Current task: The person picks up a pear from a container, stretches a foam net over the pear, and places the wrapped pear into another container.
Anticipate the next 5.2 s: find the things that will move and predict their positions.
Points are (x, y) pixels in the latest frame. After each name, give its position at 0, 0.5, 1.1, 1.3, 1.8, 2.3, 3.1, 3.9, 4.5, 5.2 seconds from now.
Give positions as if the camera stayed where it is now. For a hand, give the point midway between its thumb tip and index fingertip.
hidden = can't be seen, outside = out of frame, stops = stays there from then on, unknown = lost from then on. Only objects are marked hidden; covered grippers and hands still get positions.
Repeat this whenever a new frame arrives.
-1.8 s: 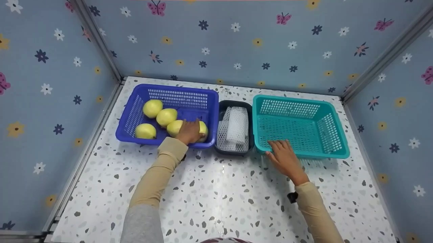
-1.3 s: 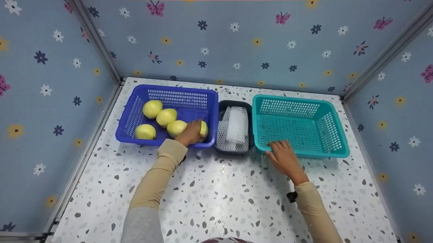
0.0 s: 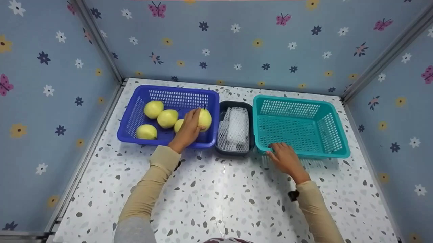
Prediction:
yellow pear: (203, 119) (211, 120) (230, 125) (234, 126) (233, 131) (236, 141) (233, 156) (232, 164) (232, 166) (231, 169)
left hand: (198, 113) (205, 114) (224, 121) (227, 122) (227, 127) (229, 136) (228, 154) (226, 163) (225, 165) (224, 166)
right hand: (262, 146) (258, 135) (234, 121) (230, 120) (230, 126) (233, 135) (231, 151) (230, 159) (229, 162) (232, 139)

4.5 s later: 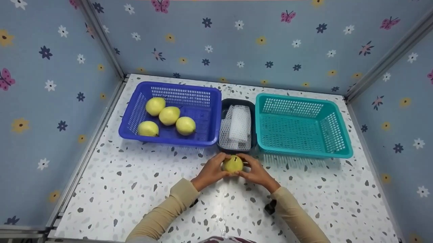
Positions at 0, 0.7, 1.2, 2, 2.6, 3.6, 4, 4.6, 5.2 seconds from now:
white foam net: (239, 124) (239, 124) (239, 124) (240, 122) (239, 129) (246, 145) (248, 147) (246, 148) (244, 155)
left hand: (226, 163) (226, 164) (225, 166) (225, 167) (226, 167) (227, 133) (223, 134) (223, 133) (228, 136)
right hand: (230, 160) (234, 138) (233, 131) (239, 122) (246, 120) (255, 136) (256, 138) (250, 141) (242, 136)

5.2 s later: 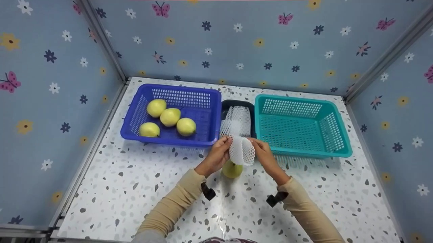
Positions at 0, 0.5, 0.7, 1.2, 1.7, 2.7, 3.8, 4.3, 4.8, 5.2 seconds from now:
white foam net: (242, 151) (237, 155) (235, 156) (238, 153) (236, 161) (233, 167) (233, 167) (233, 169) (235, 164) (235, 164)
left hand: (228, 136) (230, 140) (230, 141) (226, 143) (223, 147) (219, 155) (215, 157) (216, 157) (221, 154) (223, 154)
right hand: (242, 136) (236, 140) (238, 140) (239, 140) (238, 148) (237, 155) (237, 157) (236, 158) (236, 152) (239, 151)

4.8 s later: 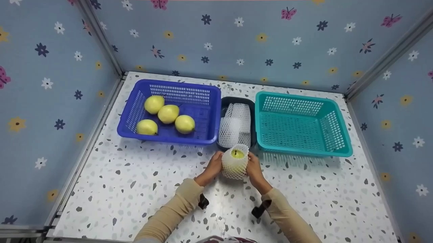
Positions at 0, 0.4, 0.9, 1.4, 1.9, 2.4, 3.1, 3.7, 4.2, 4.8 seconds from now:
yellow pear: (235, 163) (235, 162) (237, 162) (235, 159) (237, 157) (253, 140) (278, 111) (278, 108) (275, 117) (272, 120)
white foam net: (235, 163) (235, 163) (237, 161) (235, 159) (237, 156) (253, 139) (276, 109) (275, 107) (272, 116) (270, 120)
left hand: (220, 153) (223, 153) (227, 151) (227, 151) (229, 149) (227, 147) (204, 130) (204, 134) stops
right hand: (236, 151) (239, 149) (242, 149) (237, 148) (232, 155) (247, 138) (273, 110) (275, 106) (273, 114) (271, 117)

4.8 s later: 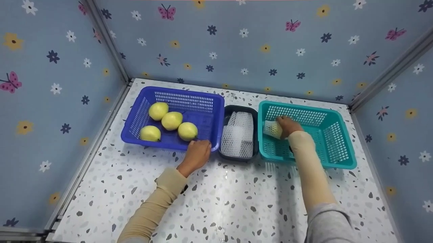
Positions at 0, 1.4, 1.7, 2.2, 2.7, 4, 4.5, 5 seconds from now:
yellow pear: (275, 130) (283, 125) stops
yellow pear: (188, 131) (188, 131) (188, 131) (188, 131) (188, 131) (190, 132) (192, 127) (198, 125)
white foam net: (273, 130) (282, 124) stops
left hand: (205, 144) (205, 144) (206, 144) (205, 143) (194, 129) (190, 129) (191, 124) (197, 122)
right hand: (274, 126) (265, 151) stops

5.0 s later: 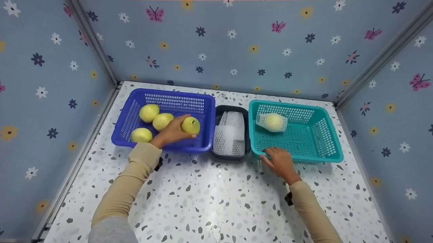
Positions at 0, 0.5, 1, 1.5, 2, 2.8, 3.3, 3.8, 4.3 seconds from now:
yellow pear: (190, 126) (204, 130) (221, 141) (225, 147) (228, 148) (229, 155) (228, 167) (227, 172) (226, 174)
left hand: (189, 122) (203, 125) (220, 136) (225, 142) (229, 144) (227, 150) (225, 163) (223, 170) (223, 171)
right hand: (256, 151) (256, 151) (257, 151) (257, 147) (231, 147) (225, 152) (223, 164) (222, 170) (226, 168)

